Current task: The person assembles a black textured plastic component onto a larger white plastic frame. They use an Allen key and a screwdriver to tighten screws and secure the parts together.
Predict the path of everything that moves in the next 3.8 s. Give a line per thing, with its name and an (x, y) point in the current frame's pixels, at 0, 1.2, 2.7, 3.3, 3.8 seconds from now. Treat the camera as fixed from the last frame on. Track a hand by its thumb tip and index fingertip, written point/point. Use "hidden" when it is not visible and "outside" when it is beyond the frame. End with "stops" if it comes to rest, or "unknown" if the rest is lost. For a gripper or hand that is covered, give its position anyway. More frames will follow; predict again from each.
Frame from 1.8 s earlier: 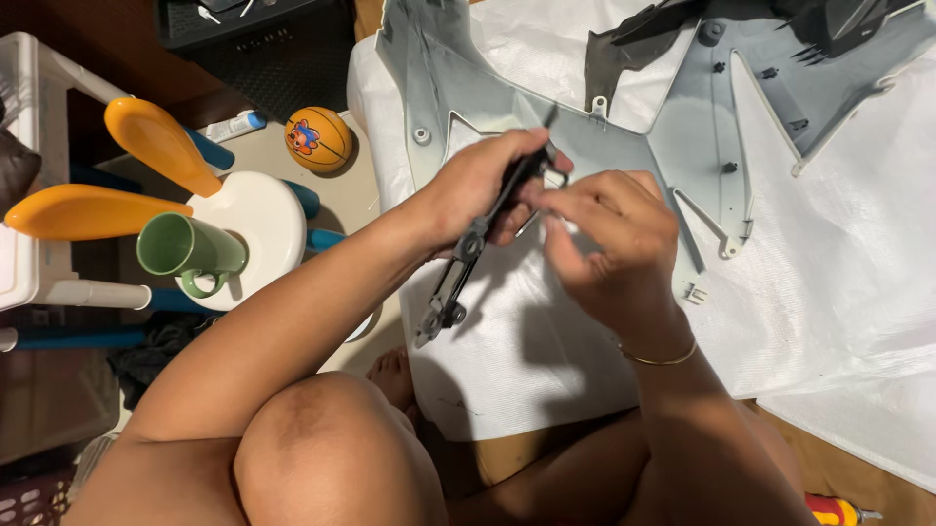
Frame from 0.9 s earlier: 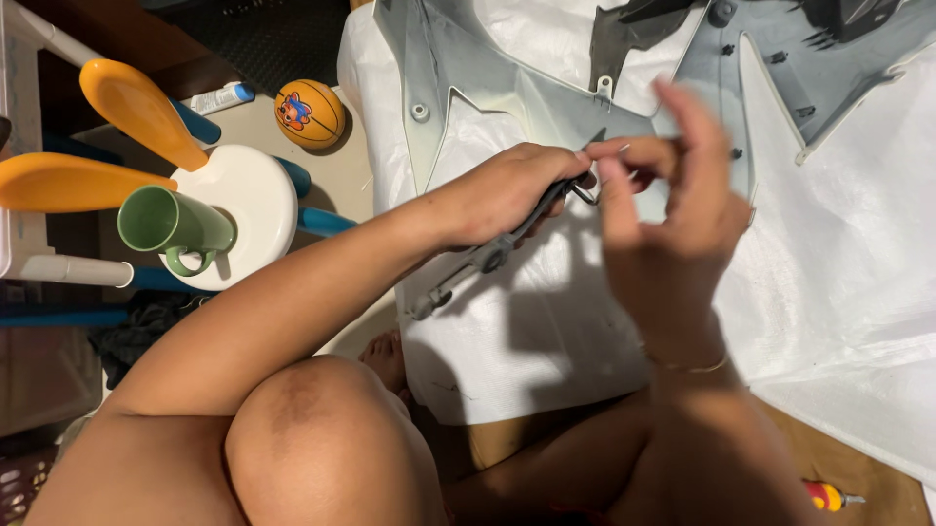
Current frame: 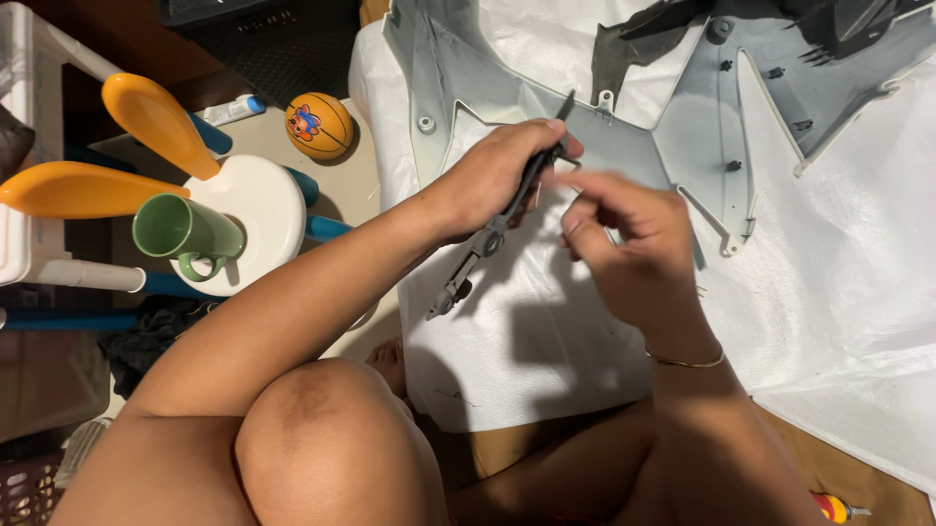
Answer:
black triangular mesh plastic panel: (502, 222) (494, 202) (514, 200) (524, 206) (524, 231)
left hand: (549, 123)/(572, 158) (541, 100)/(575, 129) (549, 112)/(555, 129) (577, 161)/(578, 149) (574, 144)/(559, 151)
right hand: (572, 216)/(551, 184) (552, 195)/(550, 185) (591, 201)/(585, 194) (604, 173)/(597, 148) (606, 180)/(586, 167)

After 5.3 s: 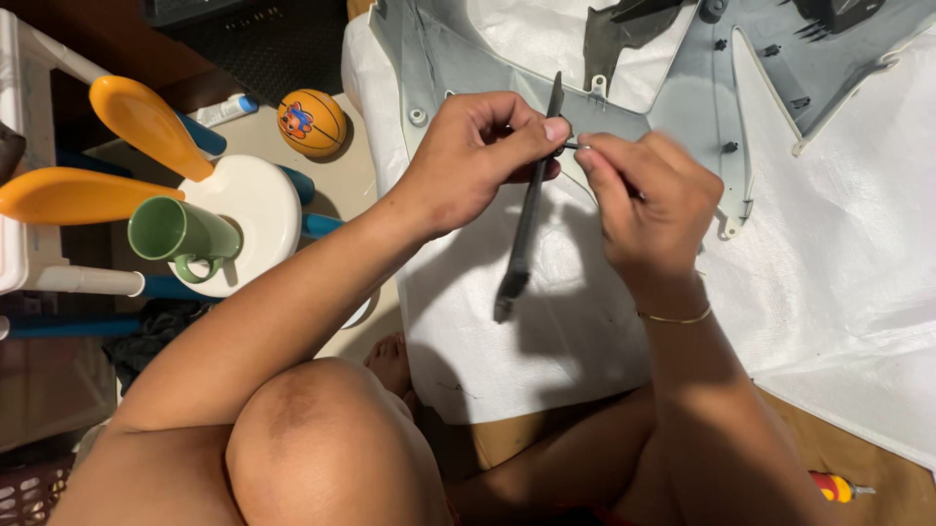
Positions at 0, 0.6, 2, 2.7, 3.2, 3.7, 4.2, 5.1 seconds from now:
black triangular mesh plastic panel: (529, 212) (522, 196) (506, 182) (496, 190) (493, 194) (490, 200) (484, 205) (492, 188)
metal Allen key: (582, 148) (607, 107) (584, 142) (607, 117) (527, 178) (564, 155) (573, 124) (555, 151)
left hand: (554, 124)/(541, 156) (551, 129)/(539, 141) (552, 112)/(541, 125) (551, 124)/(552, 120) (548, 115)/(542, 115) (542, 111)/(540, 128) (540, 113)/(534, 137) (524, 97)/(529, 111)
right hand: (583, 144)/(584, 138) (587, 146)/(614, 120) (585, 159)/(609, 133) (578, 151)/(571, 140) (549, 166)/(550, 148) (584, 161)/(570, 136) (562, 159)/(580, 121) (547, 165)/(552, 157)

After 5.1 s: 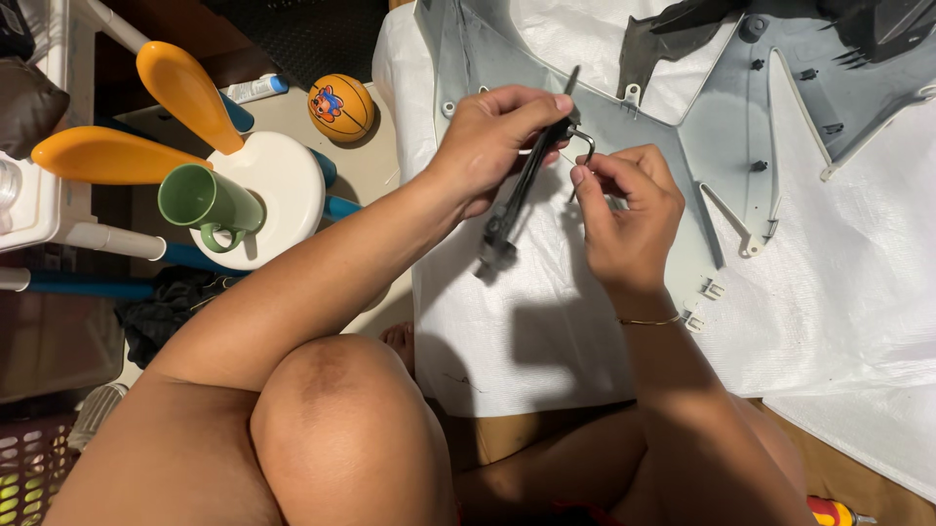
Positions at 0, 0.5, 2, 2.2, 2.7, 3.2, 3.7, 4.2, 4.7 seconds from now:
black triangular mesh plastic panel: (521, 187) (515, 216) (529, 232) (535, 240) (564, 231) (532, 222) (490, 258) (521, 285) (515, 302)
metal Allen key: (588, 155) (583, 160) hidden hidden hidden hidden hidden (593, 320) (593, 320)
red and yellow stubby screwdriver: (834, 513) (834, 513) (834, 513) (834, 513) (834, 513) (834, 513) (834, 513) (813, 484) (699, 271)
left hand: (562, 99)/(564, 114) (574, 110)/(593, 129) (566, 113)/(577, 145) (574, 120)/(582, 153) (576, 131)/(600, 117) (549, 144)/(567, 168) (538, 207)/(529, 235) (573, 243)/(562, 266) (541, 286)/(521, 281)
right hand: (580, 168)/(584, 161) (597, 162)/(592, 147) (626, 172)/(604, 164) (564, 198)/(570, 208) (611, 181)/(588, 183) (578, 191)/(553, 187) (605, 272)/(604, 259) (814, 449)/(806, 492) (693, 273)/(725, 254)

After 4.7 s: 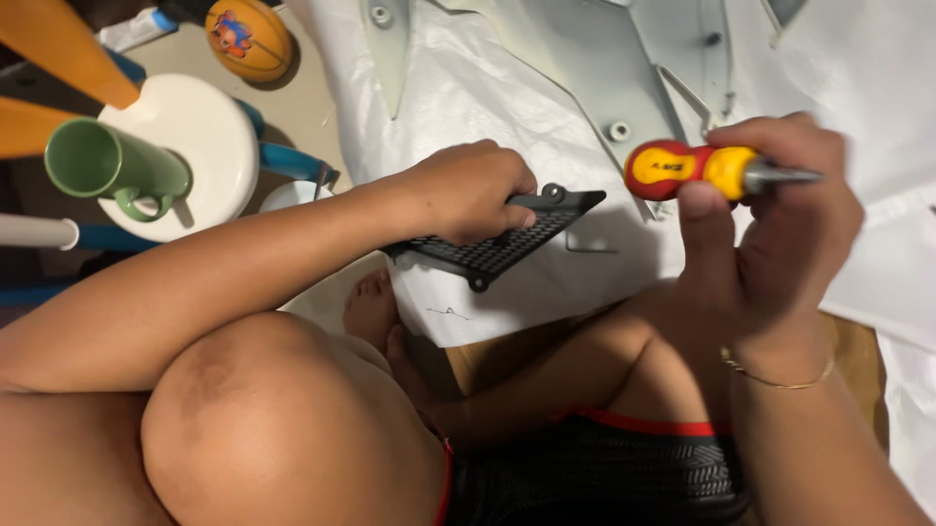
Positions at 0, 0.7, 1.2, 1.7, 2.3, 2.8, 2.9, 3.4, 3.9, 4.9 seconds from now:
black triangular mesh plastic panel: (497, 244) (475, 246) (474, 229) (486, 231) (500, 241) (495, 234) (473, 234) (568, 141) (642, 123) (364, 143)
red and yellow stubby screwdriver: (702, 172) (551, 176) (554, 160) (584, 150) (846, 211) (756, 210) (589, 161) (695, 155) hidden hidden
left hand: (523, 222)/(501, 221) (503, 208)/(493, 200) (507, 197)/(497, 184) (517, 198)/(511, 191) (529, 206)/(527, 192) (523, 207)/(515, 192) (502, 201)/(497, 194) (522, 157)/(534, 149) (558, 143)/(567, 135) (592, 159)/(581, 120)
right hand: (689, 179)/(721, 153) (559, 166)/(579, 144) (560, 170)/(579, 148) (565, 168)/(583, 146) (567, 173)/(583, 152) (579, 174)/(595, 154) (590, 173)/(606, 153) (689, 156)/(699, 152) (639, 147)/(641, 127) (604, 145)/(629, 116)

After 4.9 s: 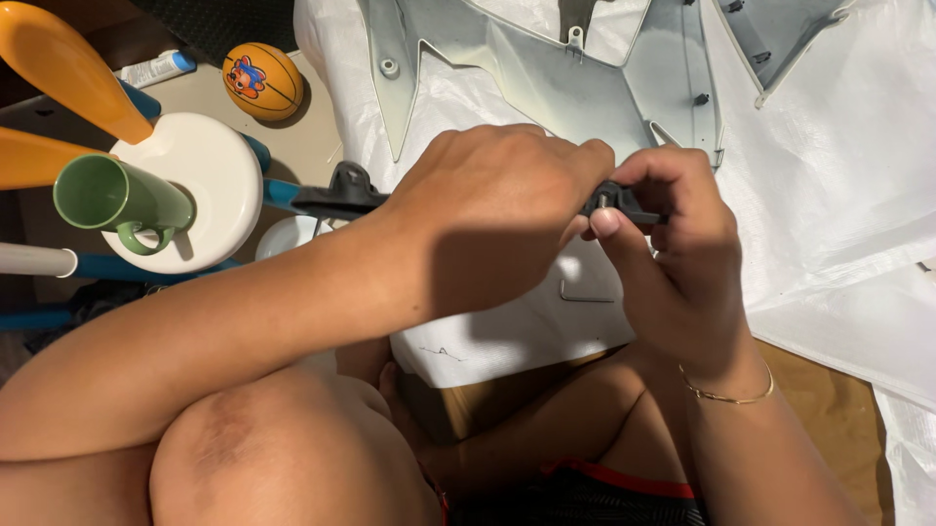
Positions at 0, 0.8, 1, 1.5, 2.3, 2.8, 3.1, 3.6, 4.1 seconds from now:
black triangular mesh plastic panel: (358, 202) (357, 212) (354, 212) (547, 245) (534, 215) (500, 234) (496, 233) (502, 232) (507, 229)
metal Allen key: (582, 298) (582, 298) (582, 298) (582, 298) (582, 298) (595, 237) (604, 195) (622, 113) (643, 167)
left hand: (584, 225)/(573, 186) (555, 217)/(553, 188) (553, 213)/(555, 185) (556, 233)/(543, 206) (579, 169)/(585, 133) (529, 111)/(532, 151) (527, 105)/(532, 146) (526, 89)/(537, 138) (550, 88)/(551, 126)
right hand: (595, 211)/(620, 184) (583, 212)/(598, 191) (579, 212)/(590, 189) (586, 211)/(578, 201) (631, 185)/(611, 162) (581, 311)/(588, 305) (579, 291)/(588, 292) (628, 113)/(605, 132) (569, 154)/(581, 144)

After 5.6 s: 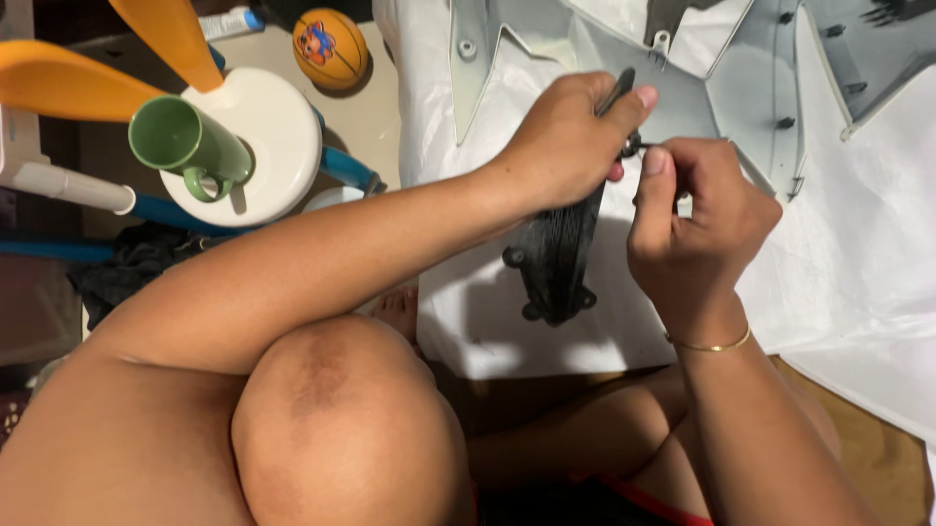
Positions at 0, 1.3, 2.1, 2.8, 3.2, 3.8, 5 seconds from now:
black triangular mesh plastic panel: (563, 234) (531, 228) (515, 223) (507, 224) (532, 233) (486, 233) (464, 229)
metal Allen key: (651, 146) (611, 140) (603, 140) (582, 166) (572, 179) hidden (566, 136)
left hand: (652, 85)/(627, 131) (619, 83)/(573, 125) (606, 92)/(565, 127) (578, 75)/(561, 136) (573, 92)/(569, 154) (543, 108)/(551, 162) (544, 101)/(539, 150)
right hand: (656, 148)/(655, 169) (606, 148)/(600, 182) (593, 153)/(605, 167) (579, 149)/(576, 137) (577, 167)/(563, 150) (562, 150)/(534, 161) (554, 162)/(550, 150)

